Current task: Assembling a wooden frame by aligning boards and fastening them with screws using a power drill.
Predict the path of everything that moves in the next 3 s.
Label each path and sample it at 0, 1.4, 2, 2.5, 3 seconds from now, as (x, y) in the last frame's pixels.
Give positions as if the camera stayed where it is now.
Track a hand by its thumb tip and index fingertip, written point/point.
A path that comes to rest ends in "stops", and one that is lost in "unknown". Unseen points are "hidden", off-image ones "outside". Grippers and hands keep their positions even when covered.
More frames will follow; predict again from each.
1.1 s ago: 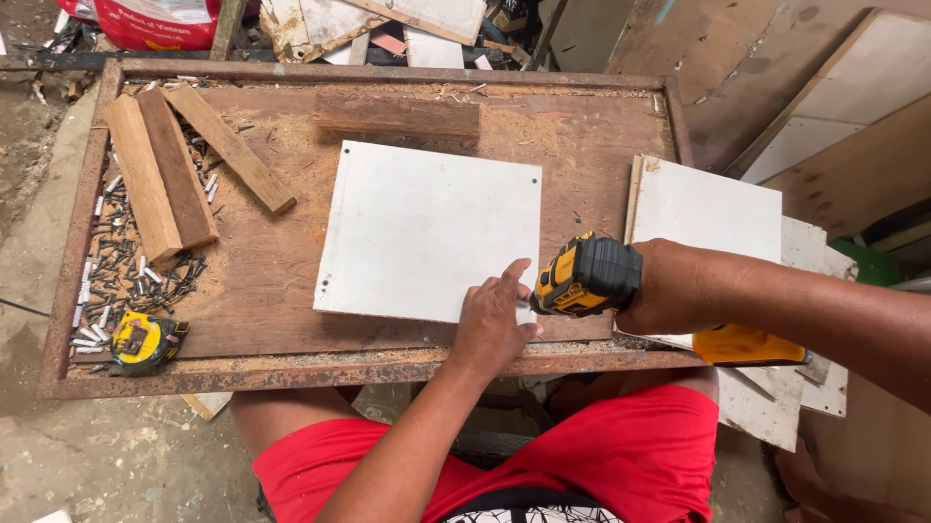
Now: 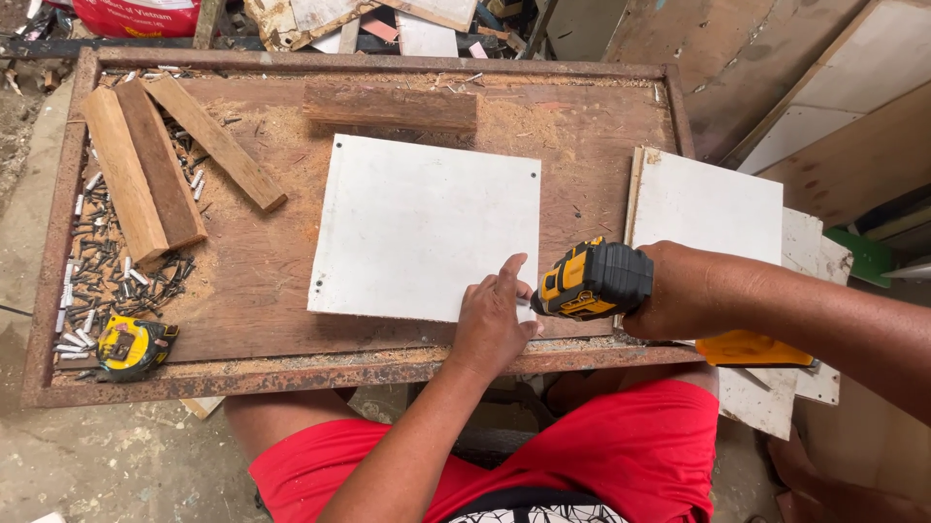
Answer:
left hand: (532, 328)/(521, 256) (642, 320)/(604, 248) (632, 306)/(592, 249) (630, 311)/(588, 257) (634, 310)/(592, 256)
right hand: (623, 308)/(623, 310) (622, 318)/(615, 315) (619, 321)/(600, 305) (616, 322)/(596, 311) (616, 308)/(600, 300)

